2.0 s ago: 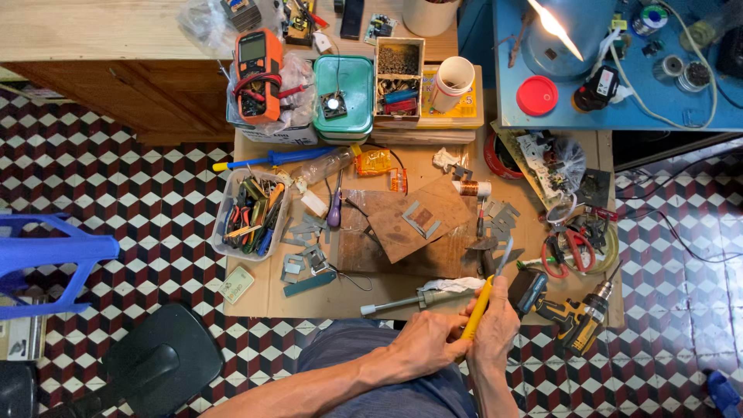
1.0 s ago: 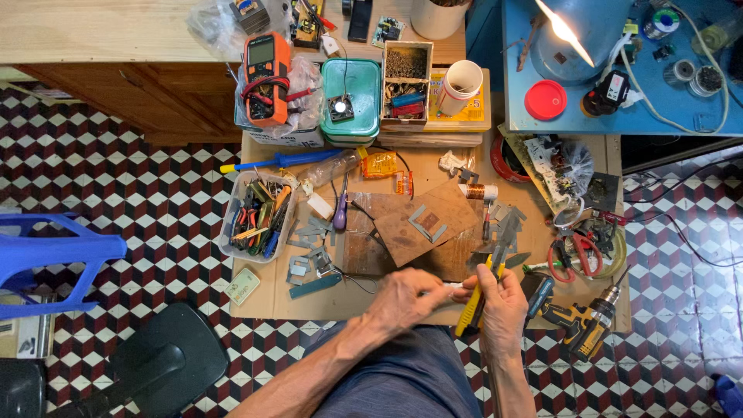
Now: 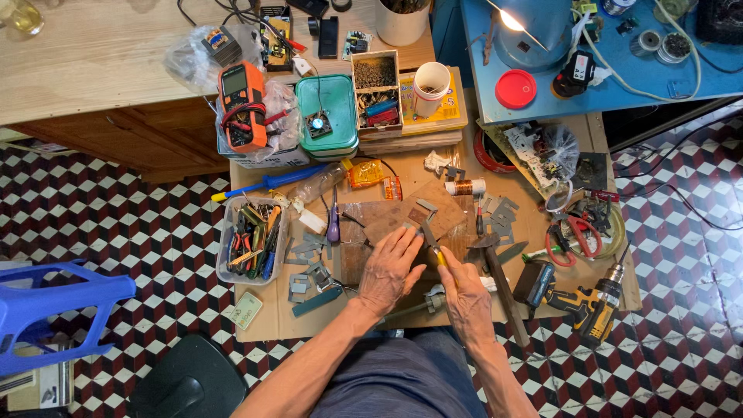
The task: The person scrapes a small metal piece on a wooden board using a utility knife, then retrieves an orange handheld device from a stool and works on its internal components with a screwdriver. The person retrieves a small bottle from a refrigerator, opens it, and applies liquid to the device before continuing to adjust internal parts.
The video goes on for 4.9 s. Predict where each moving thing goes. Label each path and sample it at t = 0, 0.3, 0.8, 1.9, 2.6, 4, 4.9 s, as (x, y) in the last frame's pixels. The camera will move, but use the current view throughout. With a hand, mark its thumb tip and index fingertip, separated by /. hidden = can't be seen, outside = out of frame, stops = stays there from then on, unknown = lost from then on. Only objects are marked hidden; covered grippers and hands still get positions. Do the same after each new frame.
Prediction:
yellow utility knife: (439, 255) (440, 245) (435, 257) (438, 245) (431, 243) (465, 243) (448, 260)
left hand: (421, 267)/(418, 235) (418, 268)/(418, 234) (415, 267)/(417, 233) (413, 267)/(417, 233) (410, 267)/(414, 234) (423, 251)/(419, 219) (420, 254)/(412, 222)
right hand: (444, 271)/(445, 248) (446, 259)/(446, 239) (441, 268)/(441, 247) (441, 257)/(444, 239) (430, 257)/(435, 239) (467, 254)/(471, 239) (451, 271)/(453, 252)

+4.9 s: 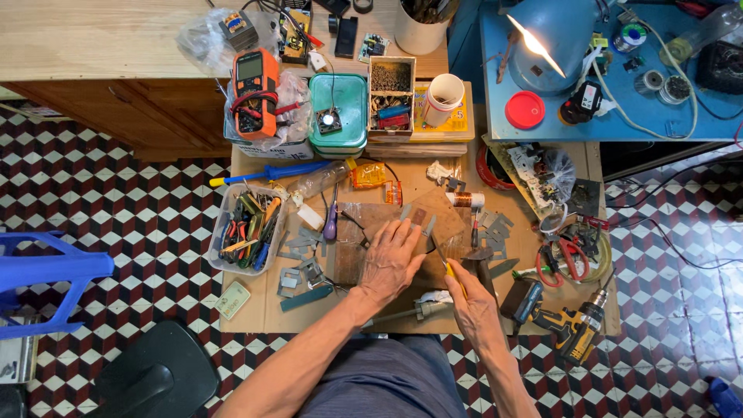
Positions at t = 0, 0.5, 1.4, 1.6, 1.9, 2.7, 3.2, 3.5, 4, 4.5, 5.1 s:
yellow utility knife: (448, 268) (436, 260) (433, 253) (430, 253) (435, 253) (431, 255) (431, 250) (429, 250) (438, 250) (435, 257) (443, 262)
left hand: (421, 259)/(417, 227) (411, 273)/(416, 242) (408, 269)/(418, 239) (408, 268)/(416, 239) (408, 269)/(416, 239) (406, 268)/(416, 237) (407, 267)/(415, 237) (407, 267)/(416, 236) (409, 268)/(416, 236) (408, 266)/(416, 235) (423, 249)/(417, 210)
right hand: (450, 279)/(453, 261) (439, 275)/(440, 256) (436, 265)/(438, 246) (433, 265)/(436, 246) (437, 261)/(438, 243) (434, 264)/(434, 245) (436, 258)/(436, 240) (434, 258)/(435, 239) (439, 261)/(441, 244) (437, 268)/(439, 250) (444, 274)/(443, 259)

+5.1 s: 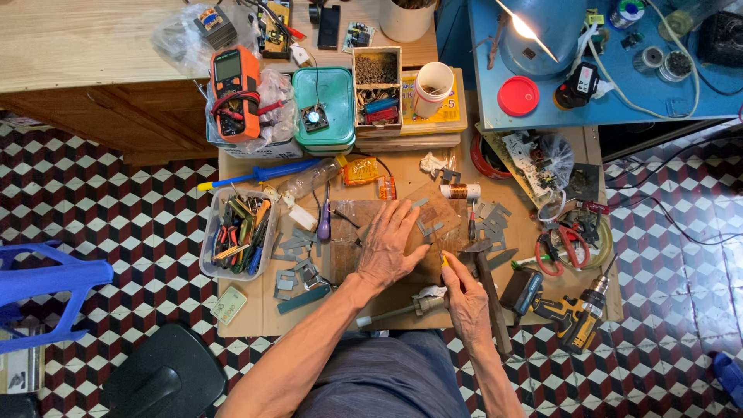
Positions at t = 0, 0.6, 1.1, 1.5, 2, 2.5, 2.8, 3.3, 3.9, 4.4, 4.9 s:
yellow utility knife: (443, 259) (440, 262) (428, 266) (428, 264) (429, 262) (426, 265) (433, 265) (424, 259) (419, 258) (427, 256) (421, 260)
left hand: (423, 248)/(414, 208) (415, 242)/(401, 208) (407, 247)/(403, 207) stops
right hand: (445, 272)/(444, 256) (442, 272)/(442, 254) (431, 277)/(432, 258) (430, 278)/(433, 257) (432, 275)/(435, 255) (430, 278)/(432, 258) (437, 275)/(438, 256) (427, 269)/(430, 248) (422, 265)/(425, 248) (432, 270)/(433, 252) (424, 270)/(425, 250)

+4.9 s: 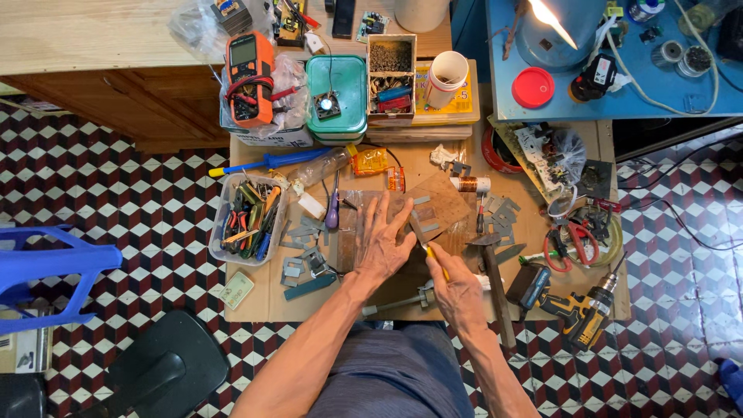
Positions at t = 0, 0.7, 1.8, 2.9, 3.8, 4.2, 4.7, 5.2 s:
yellow utility knife: (428, 252) (430, 258) (436, 253) (523, 266) (516, 258) (501, 251) stops
hammer with wooden handle: (497, 287) (497, 287) (497, 287) (497, 287) (497, 287) (497, 287) (468, 292) (469, 288)
left hand: (414, 237)/(410, 200) (414, 238)/(410, 199) (416, 235)/(410, 199) (406, 213)/(393, 196) (479, 196)/(480, 189) (350, 291)/(347, 295) (297, 274)/(288, 260) (258, 277)/(262, 270)
right hand: (431, 261)/(433, 243) (434, 268)/(436, 249) (437, 261)/(441, 243) (518, 274)/(534, 259) (519, 263)/(529, 247) (511, 255)/(522, 241) (467, 317)/(479, 298) (344, 303)/(342, 293)

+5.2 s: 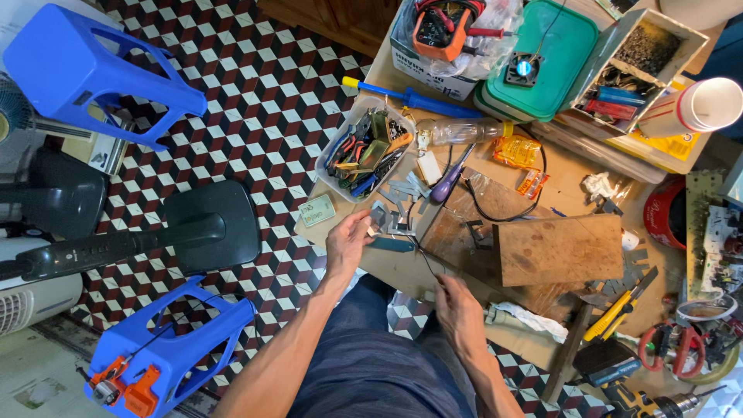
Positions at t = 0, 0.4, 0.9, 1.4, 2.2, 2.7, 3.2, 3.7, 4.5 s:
small wooden board: (560, 250) (560, 250) (560, 250) (560, 250) (560, 250) (570, 248) (651, 284) (722, 290) outside
hammer with wooden handle: (569, 346) (569, 346) (569, 346) (595, 321) (659, 338) (664, 355) stops
thin black wire: (426, 262) (409, 214) (438, 261) (508, 279) hidden hidden hidden hidden hidden
left hand: (367, 219)/(370, 211) (341, 224)/(347, 220) (389, 235)/(392, 229) (623, 370)/(628, 351) (676, 322)/(655, 320) (537, 244)/(521, 236) (628, 281)/(614, 271) (697, 287)/(679, 278) outside
right hand: (438, 290)/(440, 278) (411, 234)/(410, 221) (444, 297)/(443, 297) (602, 339)/(619, 344) (691, 336)/(713, 332) (657, 255)/(618, 247) outside/(690, 288) (726, 333)/(673, 312) outside

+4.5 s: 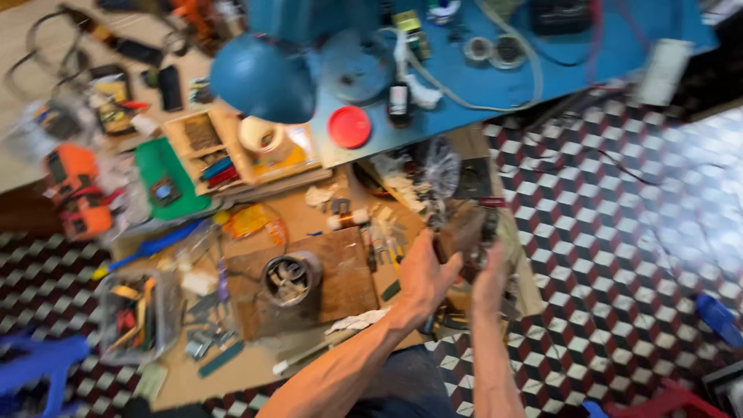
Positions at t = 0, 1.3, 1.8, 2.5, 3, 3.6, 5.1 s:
small wooden board: (460, 235) (266, 295) (228, 318) hidden hidden hidden hidden
left hand: (460, 256)/(441, 244) (223, 312)/(234, 294) (187, 330)/(195, 309) outside outside outside outside
right hand: (504, 247)/(504, 233) (281, 286)/(288, 270) (292, 302)/(310, 268) outside/(218, 408) outside outside outside

